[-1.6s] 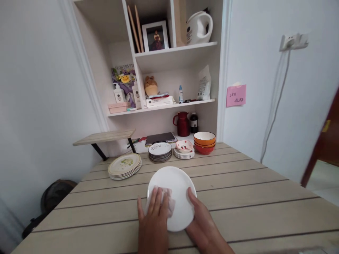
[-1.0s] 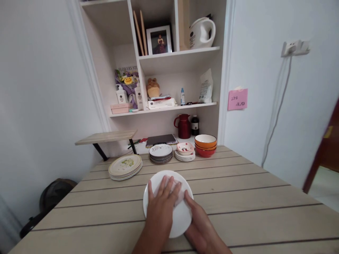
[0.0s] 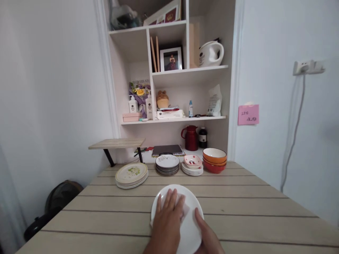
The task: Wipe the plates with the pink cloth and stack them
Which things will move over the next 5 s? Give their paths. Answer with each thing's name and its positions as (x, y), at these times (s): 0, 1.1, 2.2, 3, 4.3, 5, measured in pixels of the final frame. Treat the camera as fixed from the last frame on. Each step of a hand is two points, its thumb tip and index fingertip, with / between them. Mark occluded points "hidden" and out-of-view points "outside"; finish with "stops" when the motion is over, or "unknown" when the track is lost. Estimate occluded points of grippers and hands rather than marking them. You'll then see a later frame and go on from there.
pink cloth: (177, 210) (176, 227) (182, 201) (187, 209) (180, 199) (187, 223)
left hand: (178, 211)/(184, 197) (172, 235)/(176, 211) (178, 206)/(180, 194) (184, 214)/(185, 198) (179, 207)/(180, 191) (177, 234)/(187, 213)
right hand: (193, 206)/(176, 206) (192, 206)/(176, 205) (195, 205)/(181, 200) (194, 207)/(183, 200) (197, 207)/(183, 201) (193, 208)/(180, 208)

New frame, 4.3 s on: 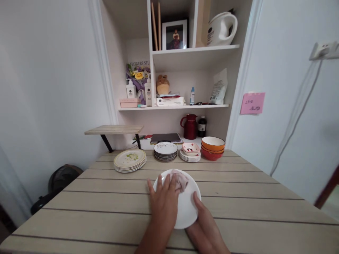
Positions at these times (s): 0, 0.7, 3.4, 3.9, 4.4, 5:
plain white plate: (176, 198) (173, 203) hidden hidden (175, 170) (179, 174)
pink cloth: (177, 183) (183, 204) (179, 183) (153, 180) (128, 177) (136, 175)
left hand: (176, 190)/(177, 176) (172, 213)/(183, 195) (179, 183)/(177, 173) unknown
right hand: (192, 190)/(180, 185) (189, 191)/(176, 191) unknown

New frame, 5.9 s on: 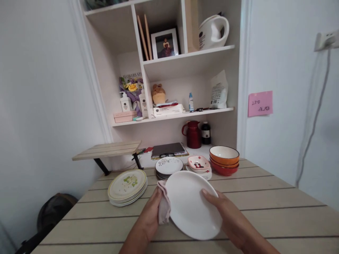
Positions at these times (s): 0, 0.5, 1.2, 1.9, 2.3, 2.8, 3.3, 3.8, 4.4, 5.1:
plain white plate: (193, 205) (190, 216) (193, 203) (179, 211) (188, 225) (190, 214) (195, 204) (186, 211) (189, 230) (189, 226)
pink cloth: (164, 202) (164, 195) (168, 205) (153, 198) (166, 196) (162, 198) (170, 208) (156, 197) (163, 198) (161, 197)
left hand: (164, 190)/(168, 185) (171, 191)/(170, 185) (169, 193)/(168, 187) (160, 191)/(159, 184) (172, 199)/(171, 191) (168, 193)/(165, 186) (173, 197)/(174, 192) (162, 192)/(162, 183) (170, 199)/(172, 194) (167, 196)/(167, 190)
right hand: (200, 190)/(194, 186) (195, 194)/(186, 198) (202, 190)/(197, 192) (200, 190)/(197, 179) (193, 200)/(187, 198) (199, 195)/(200, 189) (206, 192)/(208, 186) (197, 198)/(194, 186) (194, 204)/(191, 192) (196, 200)/(196, 193)

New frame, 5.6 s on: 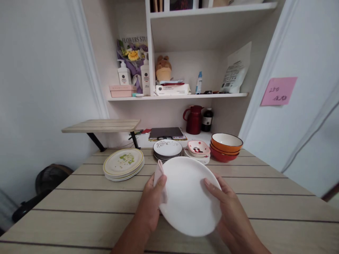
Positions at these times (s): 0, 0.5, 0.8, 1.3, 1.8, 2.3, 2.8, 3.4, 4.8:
plain white plate: (189, 196) (194, 190) (196, 183) (190, 187) (190, 194) (191, 188) (191, 180) (192, 202) (190, 192)
pink cloth: (160, 178) (165, 185) (172, 199) (159, 177) (159, 174) (158, 173) (164, 187) (162, 182) (157, 173)
left hand: (167, 175)/(167, 169) (173, 178)/(174, 172) (179, 182)/(180, 176) (170, 181)/(166, 167) (168, 176)/(164, 165) (167, 175)/(165, 165) (173, 177)/(171, 170) (174, 186)/(172, 174) (167, 177)/(167, 172)
right hand: (204, 178)/(203, 172) (209, 176)/(210, 169) (212, 174)/(215, 166) (205, 184)/(202, 164) (204, 179)/(194, 177) (207, 177)/(199, 176) (209, 174)/(200, 170) (203, 189)/(196, 178) (205, 179)/(202, 171)

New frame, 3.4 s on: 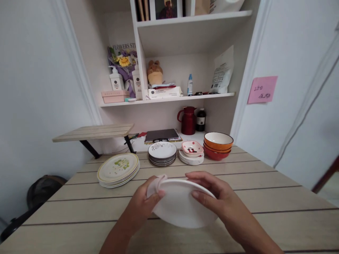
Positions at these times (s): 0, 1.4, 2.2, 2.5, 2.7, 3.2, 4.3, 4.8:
plain white plate: (184, 203) (182, 194) (181, 193) (184, 196) (186, 195) (190, 200) (183, 182) (186, 199)
pink cloth: (155, 186) (150, 177) (151, 184) (150, 185) (152, 185) (165, 194) (151, 183) (176, 200)
left hand: (166, 188)/(165, 177) (160, 180)/(161, 175) (162, 184)/(159, 171) (163, 186)/(161, 173) (163, 187)/(163, 177) (162, 206)/(170, 187) (162, 181)/(159, 170) (169, 201)/(178, 194)
right hand: (193, 189)/(187, 179) (195, 179)/(195, 171) (192, 187)/(187, 173) (194, 195)/(188, 187) (193, 191)/(188, 183) (194, 201)/(189, 199) (199, 177)/(201, 162) (194, 194)/(181, 190)

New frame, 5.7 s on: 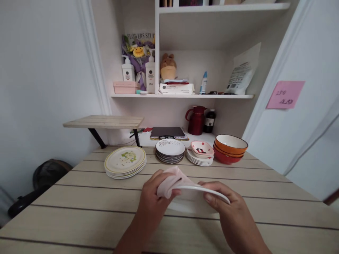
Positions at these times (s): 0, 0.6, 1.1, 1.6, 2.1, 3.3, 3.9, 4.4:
plain white plate: (194, 197) (200, 189) (197, 177) (203, 192) (202, 201) (200, 182) (201, 198) (195, 196)
pink cloth: (172, 183) (165, 178) (169, 191) (183, 191) (181, 193) (167, 185) (182, 192) (167, 184)
left hand: (181, 189)/(178, 180) (177, 181)/(172, 169) (180, 180)/(177, 171) (177, 195)/(186, 186) (182, 198)/(185, 190) (183, 183)/(179, 180) (179, 194)/(182, 188) (180, 191)/(175, 179)
right hand: (204, 193)/(203, 191) (218, 181)/(215, 172) (219, 175)/(212, 163) (218, 191)/(218, 170) (209, 198)/(202, 196) (225, 176)/(224, 161) (213, 199)/(198, 194) (204, 197)/(200, 194)

